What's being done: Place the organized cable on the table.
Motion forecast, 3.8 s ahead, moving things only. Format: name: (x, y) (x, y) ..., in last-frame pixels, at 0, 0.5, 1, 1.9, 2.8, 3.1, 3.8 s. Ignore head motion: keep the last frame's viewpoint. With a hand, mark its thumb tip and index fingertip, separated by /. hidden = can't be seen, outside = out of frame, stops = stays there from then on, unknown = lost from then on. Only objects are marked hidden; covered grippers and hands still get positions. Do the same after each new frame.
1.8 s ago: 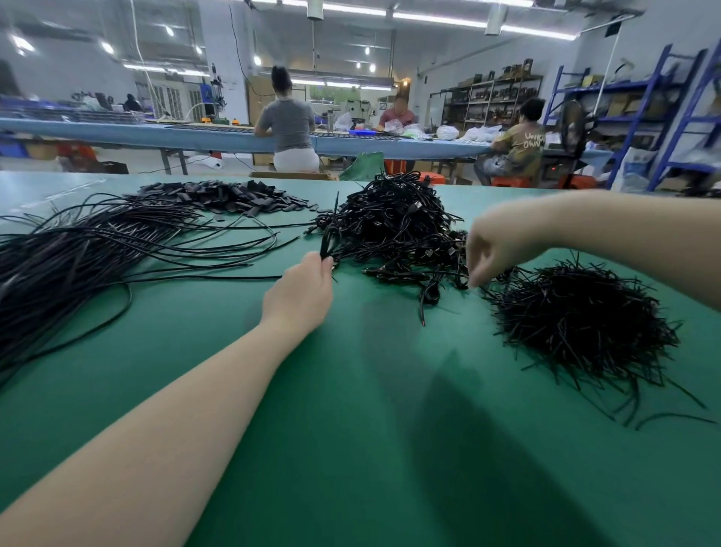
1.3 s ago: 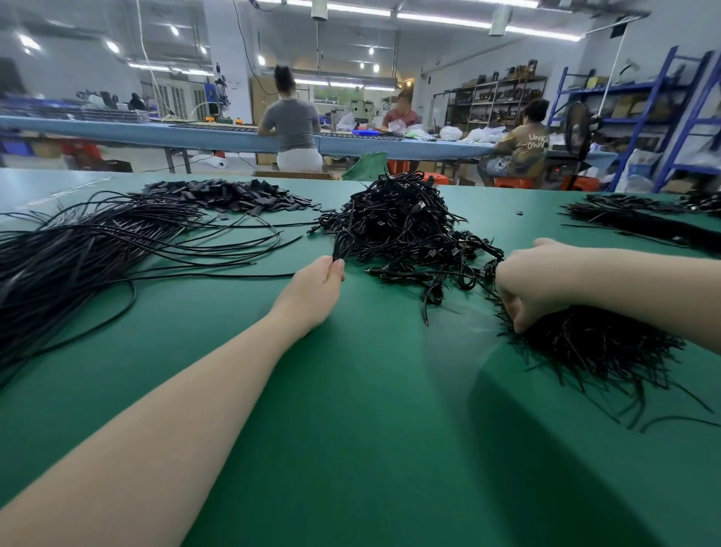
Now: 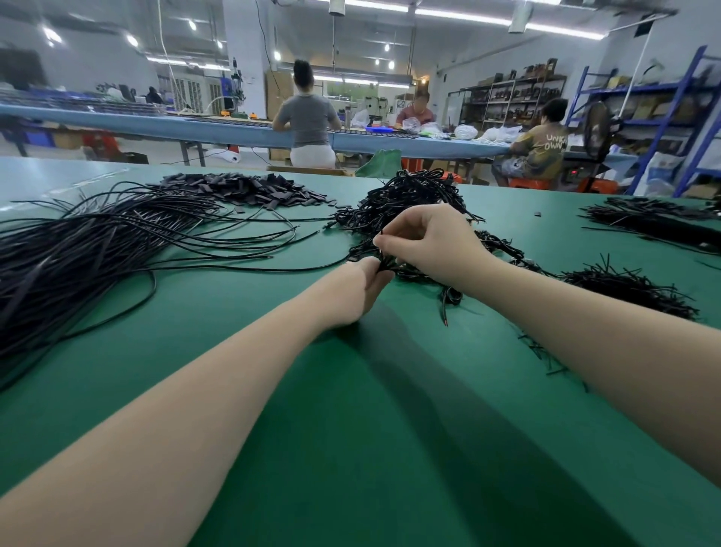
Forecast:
black USB cable: (383, 259) (412, 258) (372, 240) (358, 269) (356, 251) stops
black twist tie: (381, 242) (402, 251) (377, 251) hidden (365, 250) (374, 241) (375, 239)
left hand: (386, 270)/(370, 285) (399, 262)/(388, 265) (374, 248)/(377, 248) (374, 253)/(372, 275) (355, 239)/(348, 231) (365, 256)/(379, 238) (370, 239)/(384, 234)
right hand: (377, 238)/(380, 240) (402, 250)/(406, 251) (378, 255)/(382, 258) (389, 261)/(392, 265) (373, 252)/(370, 257) (385, 242)/(380, 245) (389, 241)/(384, 238)

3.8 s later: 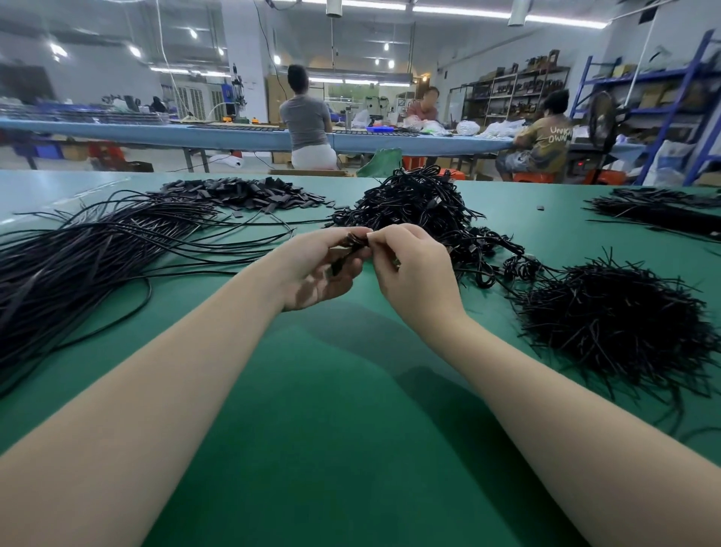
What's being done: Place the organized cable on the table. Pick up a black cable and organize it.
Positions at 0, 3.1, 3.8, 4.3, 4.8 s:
black USB cable: hidden hidden hidden (338, 150) (314, 160)
left hand: (360, 240)/(375, 233) (333, 282)/(351, 284) (353, 268)/(342, 290) (347, 127)/(372, 156) (316, 84)/(352, 136)

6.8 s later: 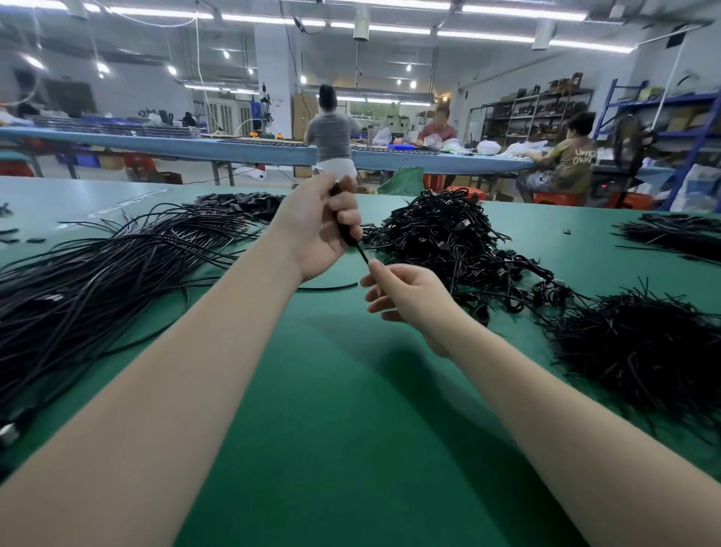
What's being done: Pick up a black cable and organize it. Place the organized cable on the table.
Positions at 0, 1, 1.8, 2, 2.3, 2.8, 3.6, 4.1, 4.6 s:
black USB cable: (346, 229) (373, 290) (376, 268) (392, 266) (416, 286) (366, 254) (376, 263) (375, 278) (430, 265)
black twist tie: hidden hidden hidden hidden hidden hidden (389, 260) (379, 285) hidden
left hand: (341, 178)/(355, 183) (378, 253)/(392, 268) (385, 251)/(386, 284) (365, 263)/(356, 240) (405, 293)/(399, 276) (361, 268)/(352, 293) (383, 278)/(367, 296) (389, 290)/(387, 285) (417, 276)/(408, 284)
right hand: (368, 263)/(358, 286) (368, 285)/(365, 303) (395, 296)/(394, 288) (407, 282)/(413, 293) (420, 291)/(440, 303) (511, 305)/(558, 292) (392, 261)/(392, 255) (379, 274)/(379, 272) (418, 265)/(426, 277)

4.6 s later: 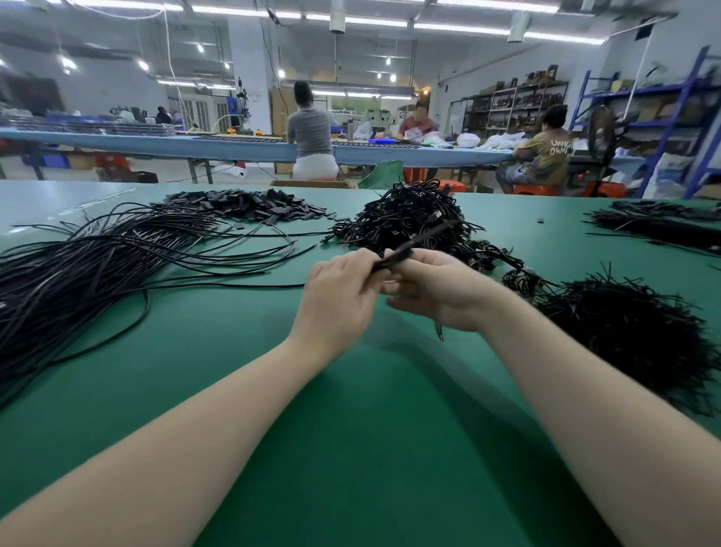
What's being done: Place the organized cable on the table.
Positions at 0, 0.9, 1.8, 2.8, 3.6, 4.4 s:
black USB cable: (394, 257) (369, 260) (353, 268) (363, 284) (364, 285) (368, 271)
left hand: (381, 268)/(374, 277) (367, 266)/(365, 293) (363, 253)/(352, 261) (352, 286)/(379, 267) (366, 265)/(381, 261) (366, 276)/(373, 265)
right hand: (382, 258)/(390, 270) (373, 273)/(377, 283) (368, 267)/(369, 271) (377, 272)/(373, 271) (381, 268)/(376, 266) (383, 272)/(376, 275)

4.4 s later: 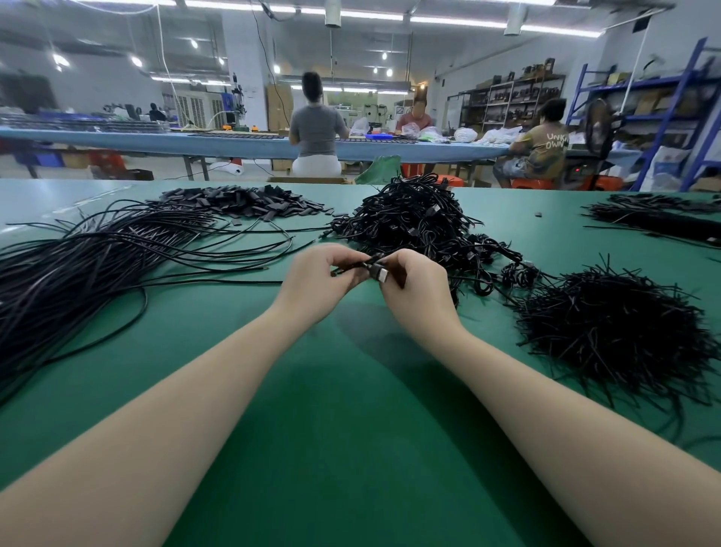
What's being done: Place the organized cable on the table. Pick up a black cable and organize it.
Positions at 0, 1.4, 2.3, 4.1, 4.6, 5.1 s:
black USB cable: (367, 266) (339, 287) (373, 264) hidden hidden hidden
left hand: (366, 271)/(372, 260) (366, 276)/(367, 284) (373, 263)/(378, 270) (337, 291)/(356, 291) (336, 291)/(356, 292) (333, 288)/(343, 288)
right hand: (383, 267)/(376, 270) (378, 267)/(379, 278) (389, 258)/(386, 257) unknown

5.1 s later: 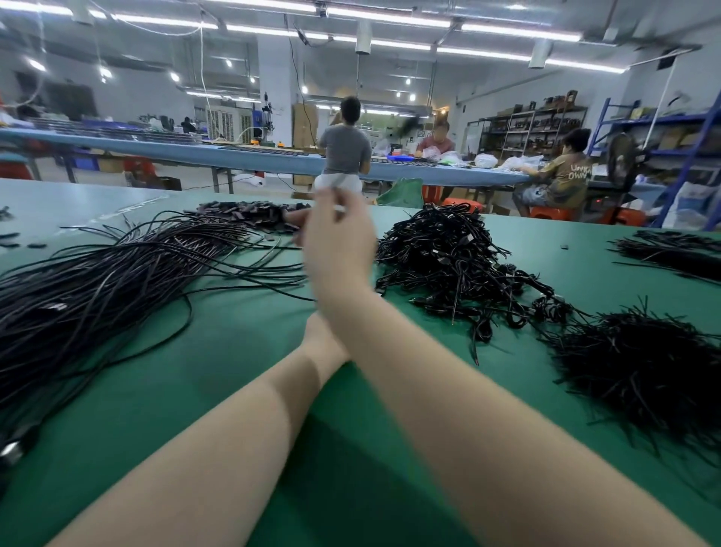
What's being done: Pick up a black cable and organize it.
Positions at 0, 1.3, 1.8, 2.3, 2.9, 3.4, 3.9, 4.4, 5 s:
black USB cable: (344, 180) (355, 254) (350, 267) (344, 222) (344, 222) (357, 237) (377, 284) (379, 290) (377, 283)
left hand: (368, 309)/(377, 310) (347, 158)/(341, 174) (354, 258)/(338, 280) (354, 144)/(347, 165) (347, 143)/(348, 158) (362, 193)/(393, 208) (392, 245)/(397, 261) (385, 254)/(402, 267) (390, 260)/(409, 276)
right hand: (328, 191)/(313, 196) (365, 281)/(361, 313) (367, 277)/(358, 295) (373, 280)/(389, 319) (371, 292)/(359, 315) (369, 272)/(357, 291) (378, 282)/(382, 298) (385, 284)/(372, 303) (363, 297)/(374, 317)

